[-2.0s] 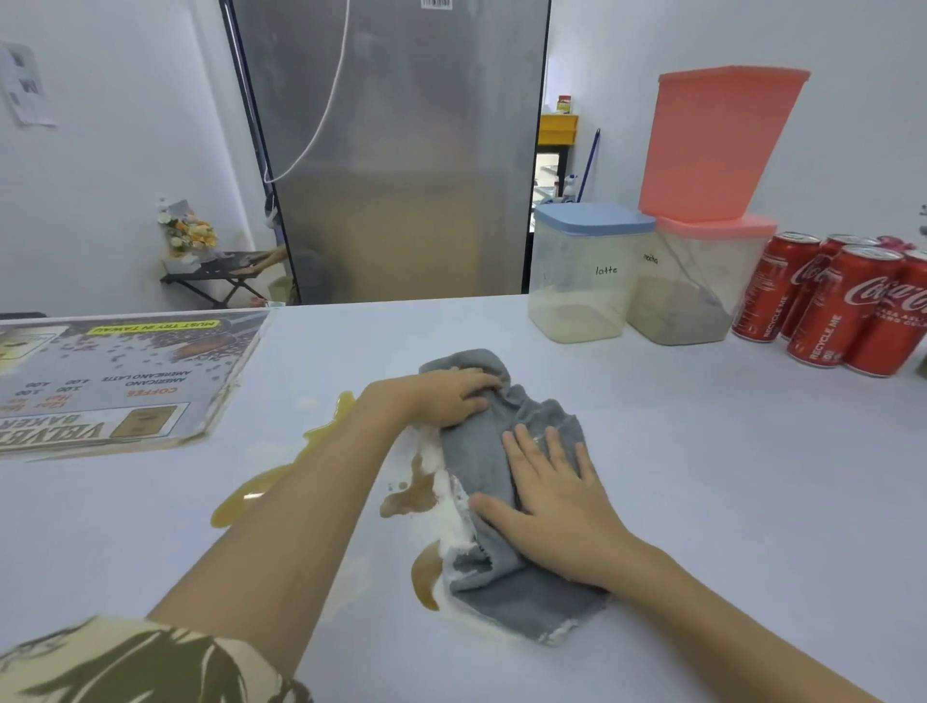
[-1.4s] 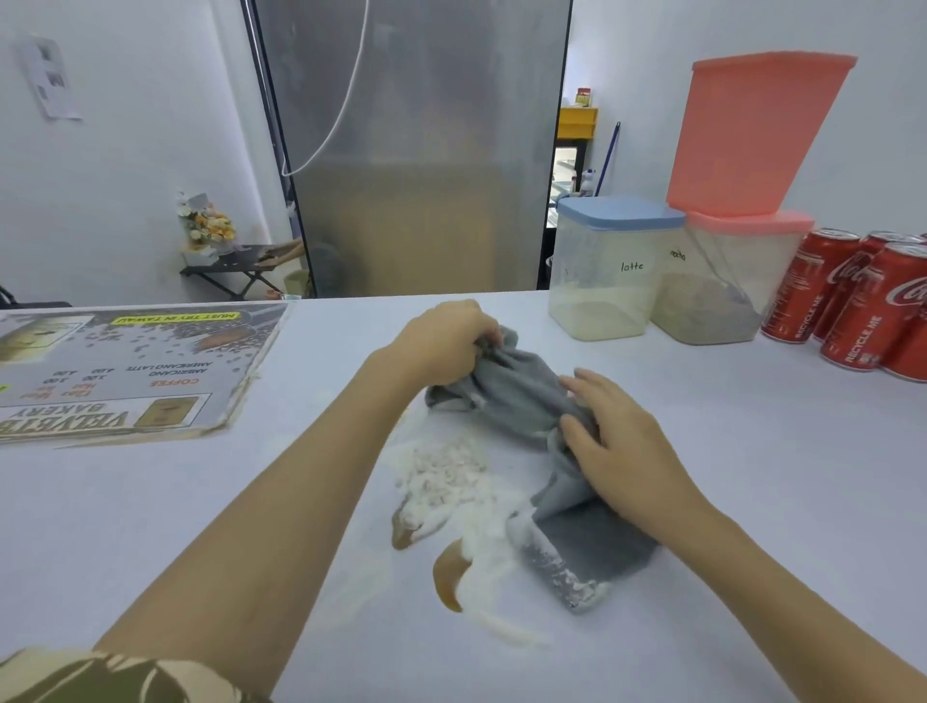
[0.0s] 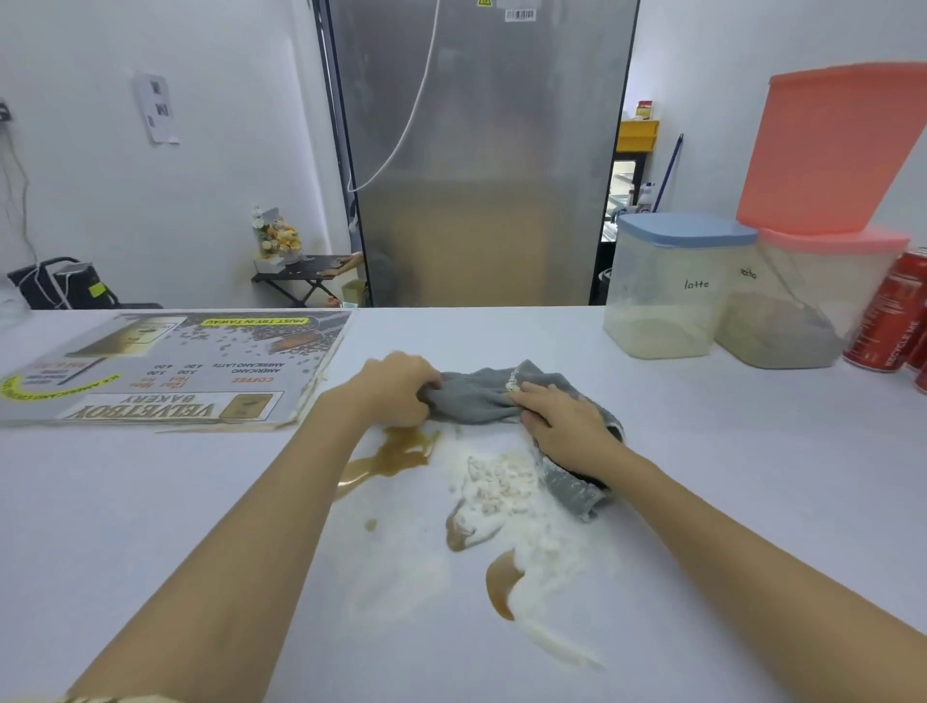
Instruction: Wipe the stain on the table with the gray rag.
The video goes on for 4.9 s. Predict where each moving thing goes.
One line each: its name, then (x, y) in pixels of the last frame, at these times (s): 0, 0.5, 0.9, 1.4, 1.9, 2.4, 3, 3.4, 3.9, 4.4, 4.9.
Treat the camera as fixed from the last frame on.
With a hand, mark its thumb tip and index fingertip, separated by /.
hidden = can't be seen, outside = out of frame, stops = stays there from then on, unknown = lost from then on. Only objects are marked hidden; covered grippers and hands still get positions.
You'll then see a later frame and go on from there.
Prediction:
gray rag: (492, 399) (474, 384) (475, 428) (493, 397) (428, 403) (444, 432) (384, 466) (420, 481) (390, 524) (396, 498) (417, 508)
left hand: (420, 399)/(441, 392) (407, 388)/(447, 371) (399, 452)/(408, 467) (429, 381)/(461, 364) (383, 413)/(386, 425) (393, 457)/(380, 475) (375, 492)/(387, 425) (420, 453)/(417, 440) (406, 427)/(419, 391) (449, 417)/(449, 412) (474, 434)/(451, 443)
right hand: (524, 409)/(497, 397) (504, 385)/(484, 377) (527, 424)/(499, 419) (532, 402)/(513, 388) (477, 393)/(438, 385) (518, 425)/(467, 409) (411, 428)/(392, 434) (481, 390)/(461, 387) (403, 519)/(390, 499) (350, 615)/(379, 586) (383, 643)/(375, 580)

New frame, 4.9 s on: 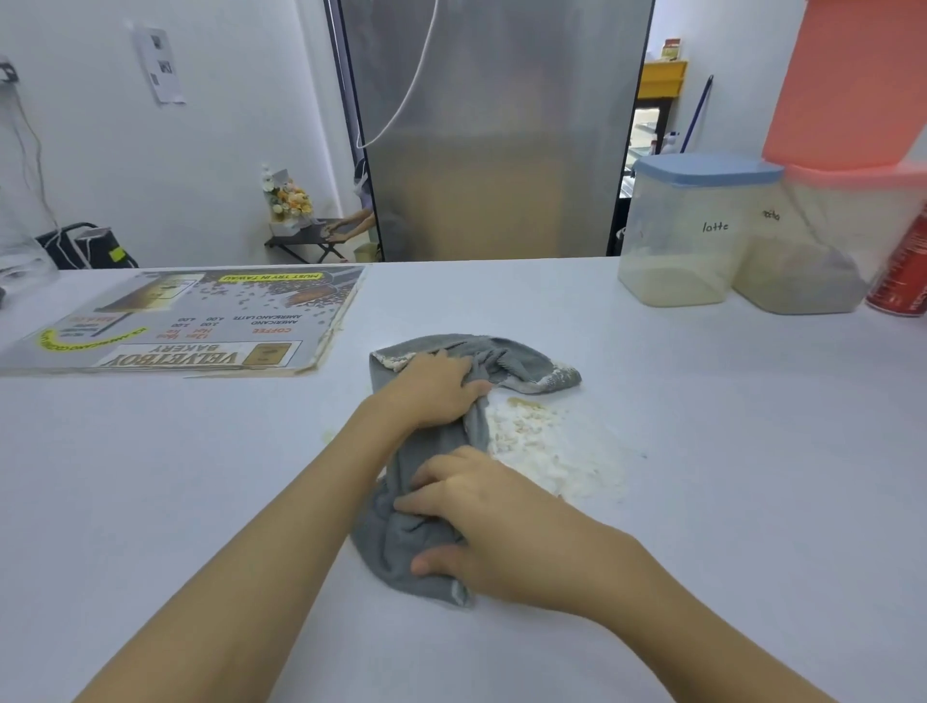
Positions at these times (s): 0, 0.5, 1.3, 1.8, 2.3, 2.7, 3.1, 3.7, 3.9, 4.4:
gray rag: (432, 442) (341, 397) (392, 450) (329, 479) (358, 454) (309, 488) (451, 451) (384, 432) (390, 402) (427, 414)
left hand: (486, 377)/(463, 387) (342, 290)/(326, 285) (366, 350)/(384, 330) (350, 388)/(338, 357) (316, 350)/(334, 330) (321, 383)/(285, 367) (479, 368)/(490, 356) (399, 329)/(370, 321) (406, 319)/(395, 304) (494, 346)/(510, 324)
right hand: (402, 553)/(393, 503) (352, 502)/(316, 488) (423, 559)/(389, 548) (354, 575)/(294, 521) (389, 543)/(326, 519) (337, 564)/(288, 544) (456, 618)/(401, 563) (458, 446)/(418, 422) (481, 410)/(446, 386) (552, 324)/(532, 290)

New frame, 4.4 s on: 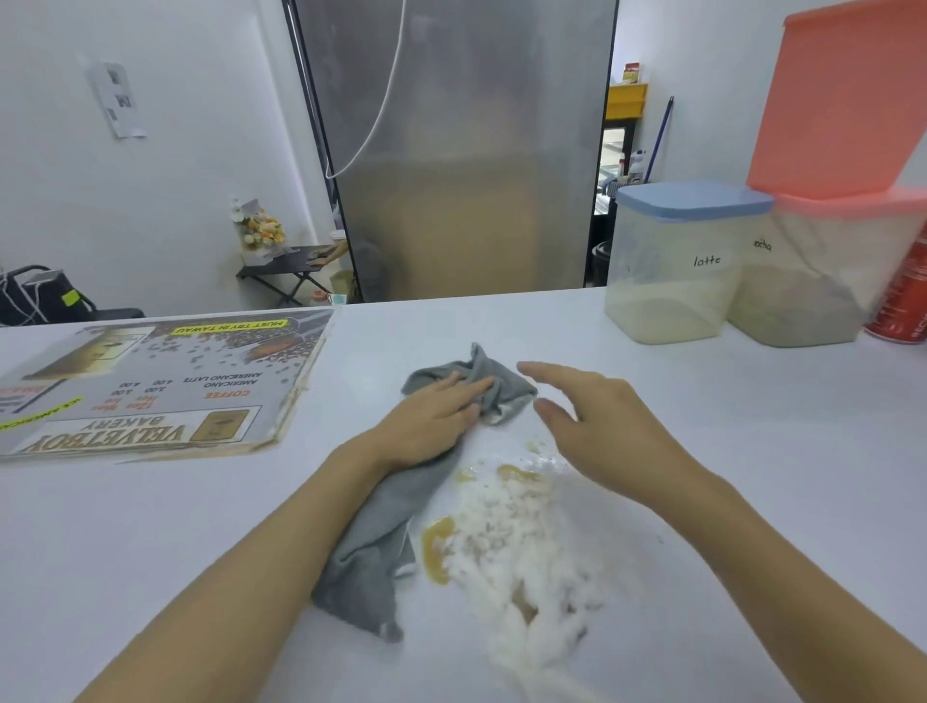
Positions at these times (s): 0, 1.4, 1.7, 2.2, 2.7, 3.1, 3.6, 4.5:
gray rag: (406, 486) (424, 589) (458, 590) (495, 570) (489, 548) (496, 552) (513, 574) (599, 609)
left hand: (478, 403)/(494, 375) (472, 442)/(484, 411) (499, 440)/(502, 410) (514, 430)/(531, 415) (508, 417)/(521, 423) (539, 440)/(566, 428) (551, 473)/(549, 444) (617, 530)/(609, 483)
right hand: (543, 387)/(517, 346) outside outside (655, 643)/(576, 651) (551, 432)/(496, 406) (598, 432)/(543, 423) (586, 455)/(552, 450) (635, 545)/(663, 592)

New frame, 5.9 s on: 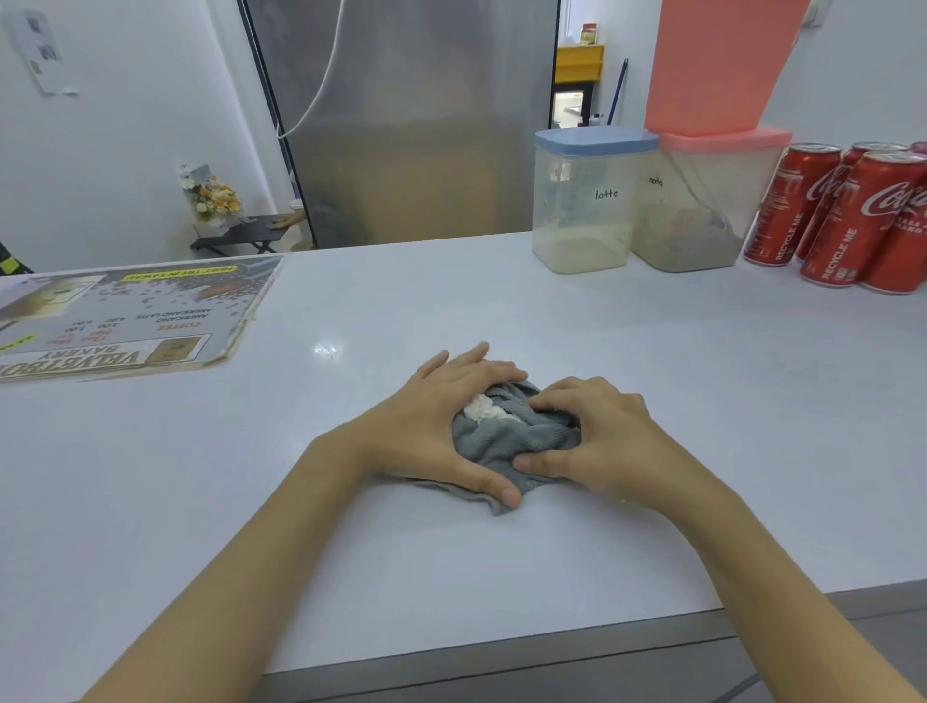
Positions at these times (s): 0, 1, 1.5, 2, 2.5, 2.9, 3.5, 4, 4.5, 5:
gray rag: (500, 435) (487, 430) (494, 430) (509, 425) (514, 420) (498, 422) (539, 431) (493, 377) (448, 347) (471, 391)
left hand: (518, 499)/(535, 375) (515, 382)/(509, 361) (499, 491)/(502, 398) (508, 460)/(505, 380) (493, 452)/(504, 359) (483, 443)/(491, 386) (574, 452)/(574, 356) (510, 366)/(511, 335) (463, 339)/(470, 309) (504, 334)/(501, 324)
right hand: (506, 446)/(509, 387) (510, 438)/(511, 403) (522, 425)/(514, 395) (552, 431)/(549, 424) (553, 424)/(546, 389) (528, 418)/(520, 404) (570, 403)/(557, 380) (568, 351)/(563, 329) (559, 353)/(549, 334) (543, 385)/(525, 350)

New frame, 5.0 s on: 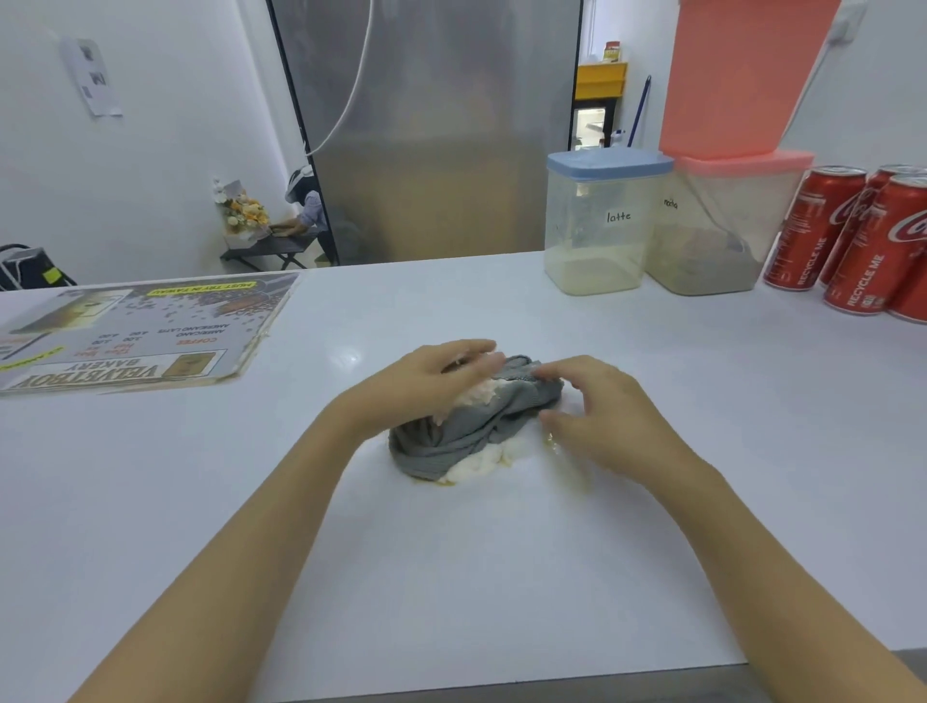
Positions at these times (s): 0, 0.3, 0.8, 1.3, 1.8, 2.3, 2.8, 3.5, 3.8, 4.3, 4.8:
gray rag: (471, 417) (470, 415) (466, 408) (465, 413) (465, 413) (471, 410) (463, 404) (463, 408) (463, 406) (454, 450) (459, 440)
left hand: (505, 361)/(505, 349) (457, 348)/(455, 377) (422, 338)/(426, 351) (366, 250)/(451, 313) (370, 265)/(446, 321) (427, 347)/(414, 365) (416, 379)/(390, 399) (426, 446)/(446, 435) (433, 413)/(436, 415) (392, 477)/(392, 482) (458, 347)/(436, 342)
right hand: (546, 412)/(529, 376) (541, 408)/(556, 412) (552, 459)/(504, 461) (508, 337)/(487, 323) (498, 371)/(441, 326) (486, 347)/(476, 345) (481, 430)/(510, 424) (518, 440)/(505, 425) (507, 421)/(505, 422) (520, 531)/(496, 508) (480, 494)/(500, 406)

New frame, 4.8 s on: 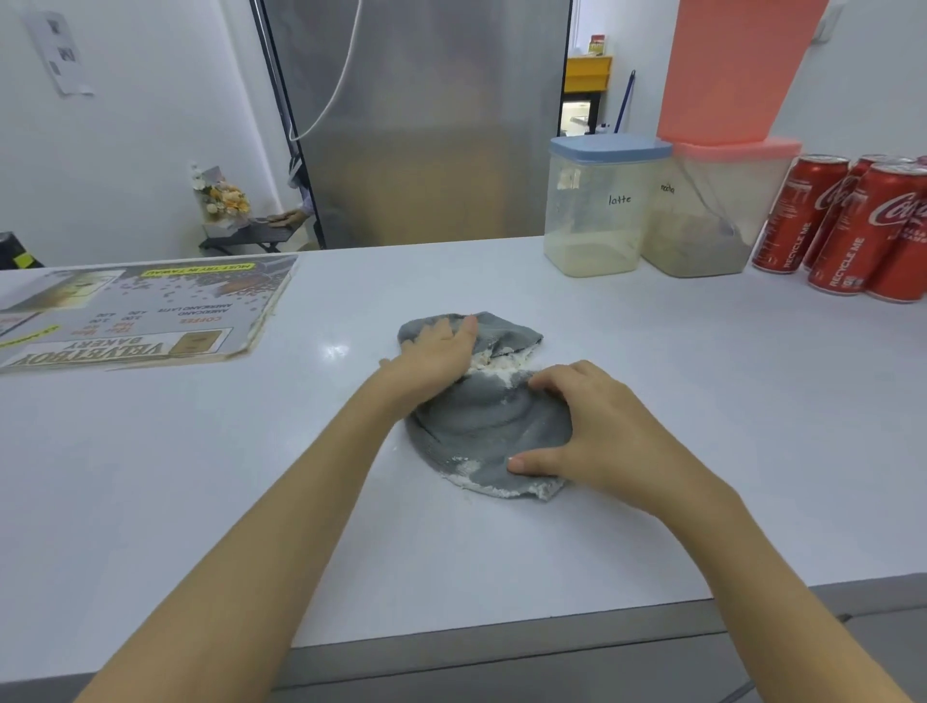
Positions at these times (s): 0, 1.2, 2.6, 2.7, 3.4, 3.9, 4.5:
gray rag: (482, 406) (492, 405) (483, 436) (484, 435) (482, 447) (479, 450) (482, 367)
left hand: (473, 321)/(447, 319) (506, 424)/(514, 392) (434, 428)/(439, 355) (435, 430)/(438, 357) (431, 439)/(437, 356) (537, 386)/(440, 339) (513, 358)/(468, 300)
right hand: (503, 456)/(518, 375) (505, 432)/(485, 315) (505, 451)/(476, 415) (508, 437)/(481, 421) (482, 450)/(514, 476) (499, 459)/(497, 488) (629, 418)/(594, 394)

